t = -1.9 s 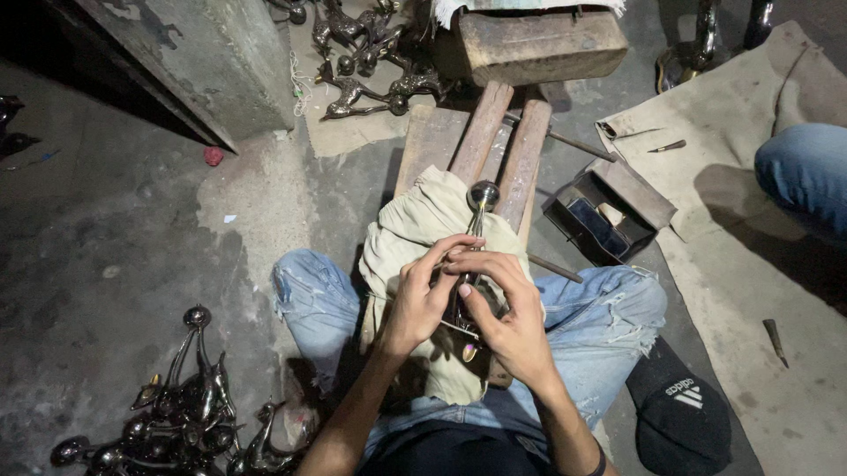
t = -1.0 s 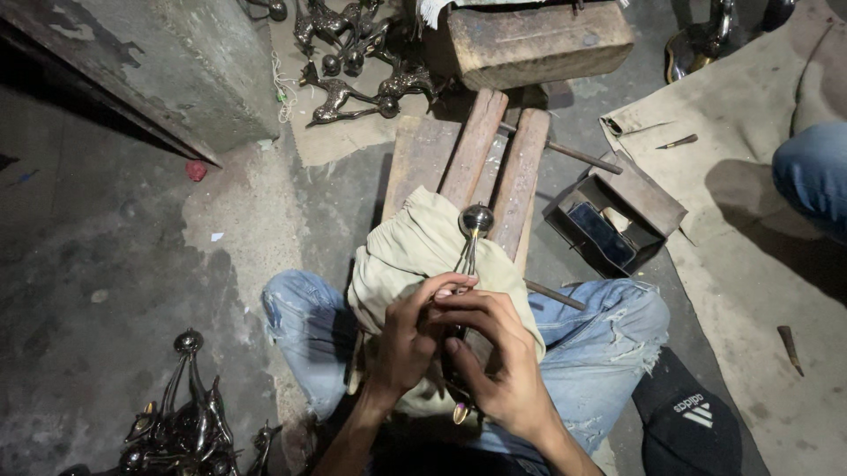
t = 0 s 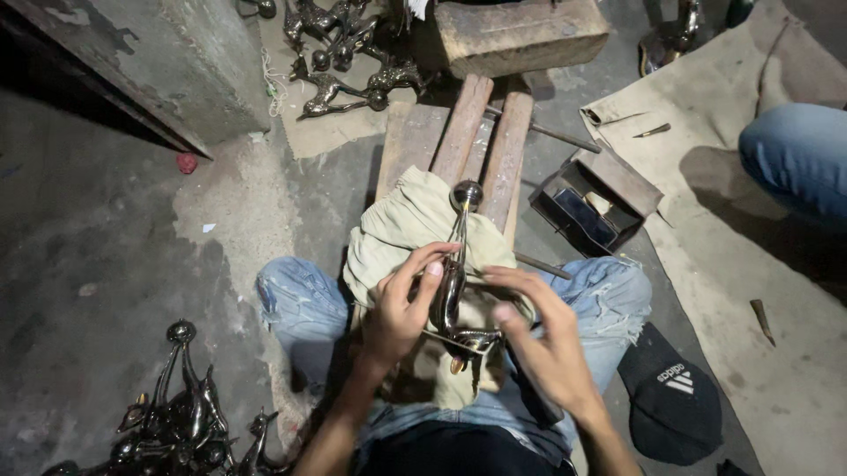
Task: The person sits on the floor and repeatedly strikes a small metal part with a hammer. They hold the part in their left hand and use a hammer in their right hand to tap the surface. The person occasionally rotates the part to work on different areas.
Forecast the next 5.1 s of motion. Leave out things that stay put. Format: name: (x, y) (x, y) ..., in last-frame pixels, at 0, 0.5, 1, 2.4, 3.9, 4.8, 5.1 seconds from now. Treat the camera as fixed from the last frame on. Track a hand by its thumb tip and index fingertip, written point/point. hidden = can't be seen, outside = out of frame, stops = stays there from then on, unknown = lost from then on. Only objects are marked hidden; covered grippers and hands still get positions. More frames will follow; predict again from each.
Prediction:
wooden striking stick (hammer): (535, 395) (535, 395) (535, 395) (625, 314) (579, 161) (518, 132) (489, 127)
dark metal punch: hidden hidden hidden hidden (466, 227) (461, 229) (449, 227)
left hand: (438, 260)/(452, 240) (348, 289)/(350, 269) (269, 369)/(268, 350) (372, 435)/(376, 413) (465, 248)/(479, 233) (461, 249)/(469, 235) (457, 244)/(464, 230)
right hand: (500, 309)/(491, 282) (617, 369)/(622, 354) (563, 417)/(569, 401) (606, 310)/(608, 306) (575, 197)/(587, 190) (553, 174)/(535, 149) (518, 163)/(499, 153)

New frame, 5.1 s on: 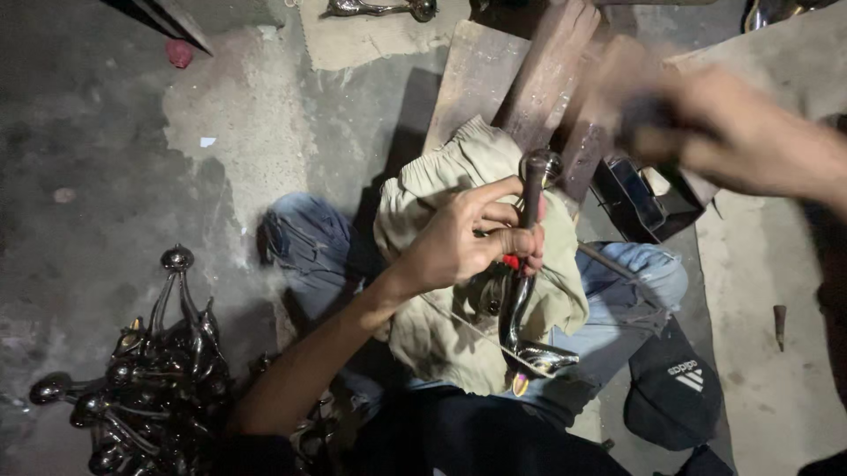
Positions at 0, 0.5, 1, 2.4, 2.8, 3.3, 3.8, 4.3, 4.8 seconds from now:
wooden striking stick (hammer): (635, 103) (558, 89) (548, 132) (784, 204) (793, 263) (813, 281) (680, 221) (672, 110) (564, 113)
dark metal punch: (528, 216) (510, 215) (498, 220) (582, 253) (593, 265) (559, 266) (552, 250) (527, 223) (500, 223)
left hand: (537, 241)/(544, 220) (527, 234)/(524, 214) (516, 238)/(505, 209) (568, 273)/(615, 231) (560, 278)/(607, 266) (539, 292)/(563, 282) (536, 254)/(561, 251) (535, 253)/(542, 233) (515, 242)/(509, 226)
right hand: (628, 145)/(606, 127) (619, 132)/(565, 134) (579, 164)/(506, 111) (691, 247)/(712, 203) (717, 286)/(758, 227) (748, 282)/(766, 218) (732, 246)/(729, 183) (687, 173)/(671, 82) (588, 144)/(538, 86)

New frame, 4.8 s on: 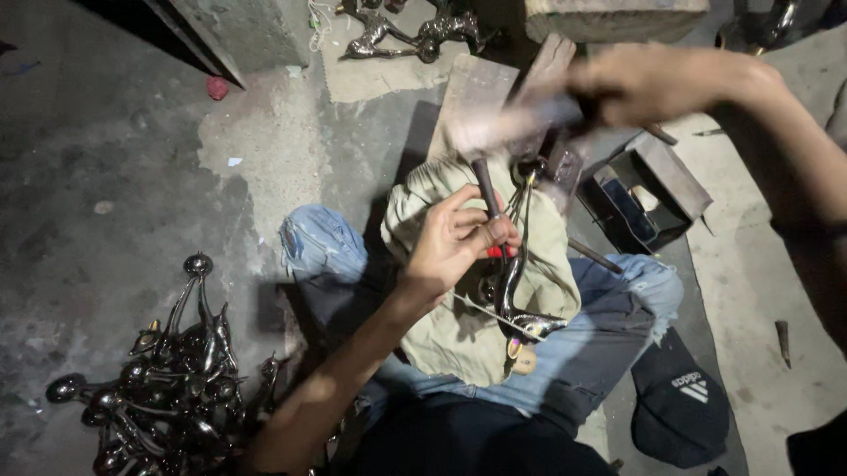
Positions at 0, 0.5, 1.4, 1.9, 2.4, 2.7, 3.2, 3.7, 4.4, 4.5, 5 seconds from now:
wooden striking stick (hammer): (545, 116) (470, 73) (750, 145) (689, 245) (668, 248) (666, 241) (753, 203) (639, 88) (504, 86) (514, 146) (659, 144)
dark metal punch: (492, 209) (482, 216) (552, 214) (582, 257) (569, 260) (563, 261) (534, 247) (509, 221) (482, 220) (483, 222) (549, 227)
left hand: (506, 224)/(501, 213) (498, 226)/(493, 213) (546, 239)/(559, 199) (539, 253)/(576, 250) (534, 259)/(581, 246) (528, 268)/(566, 255) (523, 255)/(544, 250) (516, 241)/(520, 233) (501, 233)/(495, 223) (500, 234)/(493, 226) (532, 246)/(552, 233)
right hand: (567, 140)/(523, 96) (551, 116)/(493, 90) (687, 192)/(732, 136) (695, 281)/(711, 219) (703, 271)/(704, 241) (689, 279)/(701, 224) (692, 202)/(728, 154) (626, 152)/(617, 63) (574, 126)/(528, 94) (561, 136)/(522, 105) (619, 208)/(630, 143)

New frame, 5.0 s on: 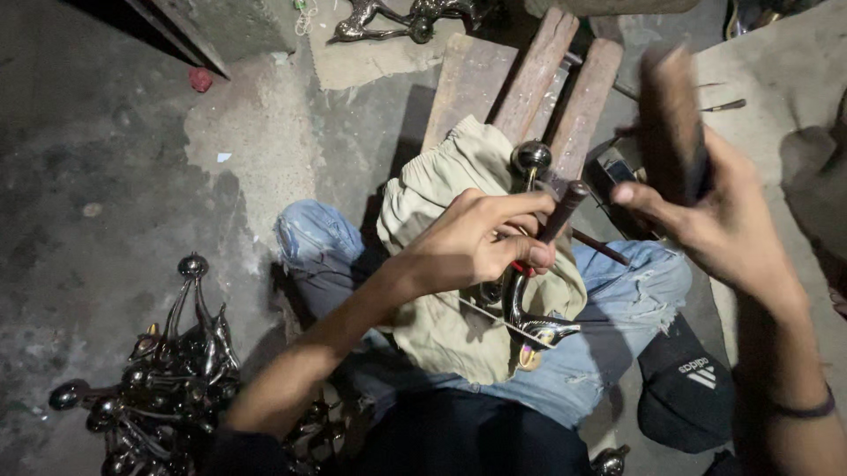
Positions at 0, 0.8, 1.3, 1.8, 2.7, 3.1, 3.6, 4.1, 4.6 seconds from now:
wooden striking stick (hammer): (672, 132) (710, 246) (772, 267) (780, 239) (607, 174) (578, 162) (652, 209) (655, 253) (764, 208)
dark metal punch: (553, 225) (584, 262) (579, 276) (550, 266) (526, 244) (500, 233) (429, 232) (506, 224) (546, 229)
left hand: (536, 245)/(556, 230) (548, 263)/(586, 254) (529, 262)/(585, 263) (513, 267)/(562, 257) (518, 254)/(529, 252) (511, 252)/(514, 246) (458, 246)/(453, 237) (517, 252)/(516, 232) (523, 249)/(548, 223)
right hand: (628, 202)/(640, 131) (669, 256)/(702, 207) (710, 273)/(739, 227) (731, 251)/(754, 220) (674, 193)/(652, 106) (635, 179)/(574, 107) (613, 264)/(604, 218) (616, 272)/(629, 233) (727, 191)/(730, 177)

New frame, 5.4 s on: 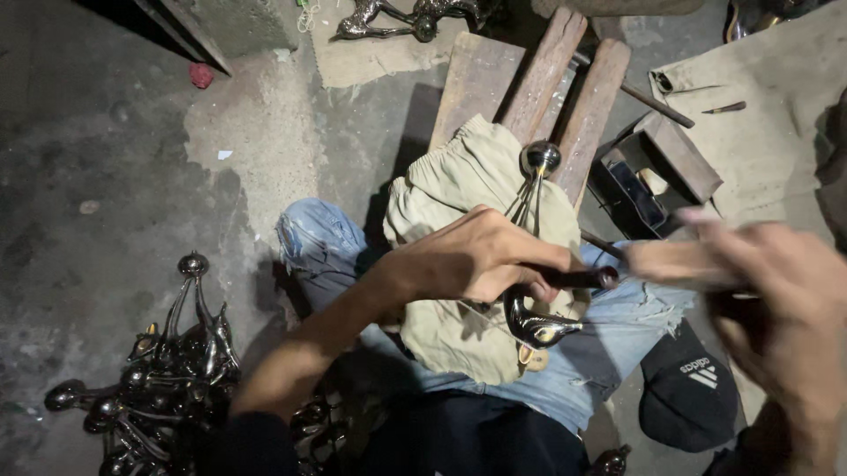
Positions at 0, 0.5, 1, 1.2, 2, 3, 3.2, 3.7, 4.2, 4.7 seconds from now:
wooden striking stick (hammer): (695, 264) (765, 282) (690, 93) (592, 75) (556, 97) (752, 117) (755, 116) (589, 192) (576, 191) (793, 174)
dark metal punch: (576, 279) (539, 267) (491, 223) (491, 221) (489, 230) (530, 250) (528, 253) (512, 251) (508, 253) (552, 247)
left hand: (524, 266)/(570, 270) (537, 276)/(556, 276) (505, 248)/(501, 228) (507, 245)/(504, 222) (508, 249)/(500, 229) (523, 264)/(540, 256) (524, 264)/(541, 253) (522, 265)/(526, 262) (517, 270)/(520, 252) (540, 270)/(554, 235)
right hand: (689, 279)/(726, 231) (720, 270)/(786, 214) (621, 163)/(648, 81) (618, 129)/(596, 46) (607, 136)/(566, 82) (656, 157)/(701, 127) (675, 236)/(619, 161) (646, 207)/(612, 126) (650, 210)/(581, 146) (705, 225)/(736, 146)

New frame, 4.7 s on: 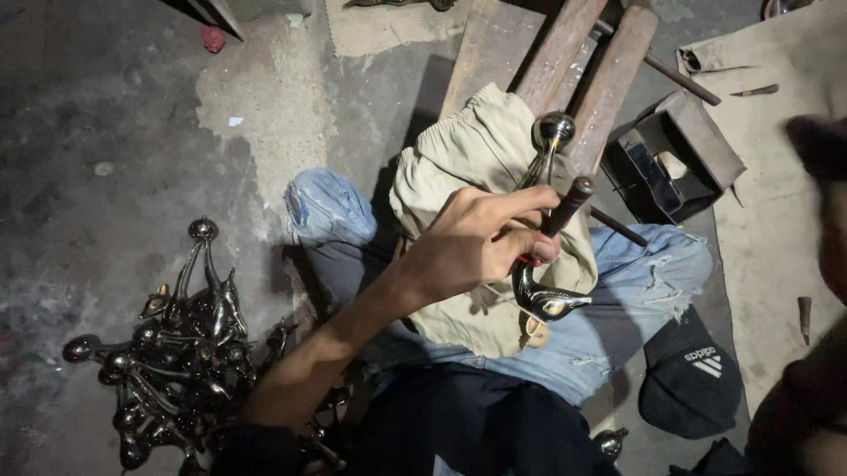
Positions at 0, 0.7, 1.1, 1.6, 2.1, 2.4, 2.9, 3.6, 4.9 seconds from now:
wooden striking stick (hammer): (821, 148) (791, 245) (787, 281) (757, 239) (800, 119) (539, 155) (527, 118) (701, 101) (702, 60)
dark metal punch: (559, 218) (590, 254) (575, 263) (497, 215) (493, 213) (493, 221) (488, 213) (548, 236) (522, 224)
left hand: (544, 240)/(562, 206) (551, 274)/(581, 263) (536, 258)/(579, 260) (511, 237)/(516, 233) (509, 234)/(504, 218) (509, 228)/(505, 221) (512, 230)/(506, 217) (540, 255)/(559, 243) (531, 245)/(531, 235)
right hand: (721, 202)/(761, 118) (743, 245)/(767, 214) (739, 282)/(750, 257) (710, 252)/(794, 213) (722, 140)/(768, 123) (636, 139)/(538, 110) (618, 109)/(546, 75) (633, 156)/(668, 95) (691, 136)/(716, 44)

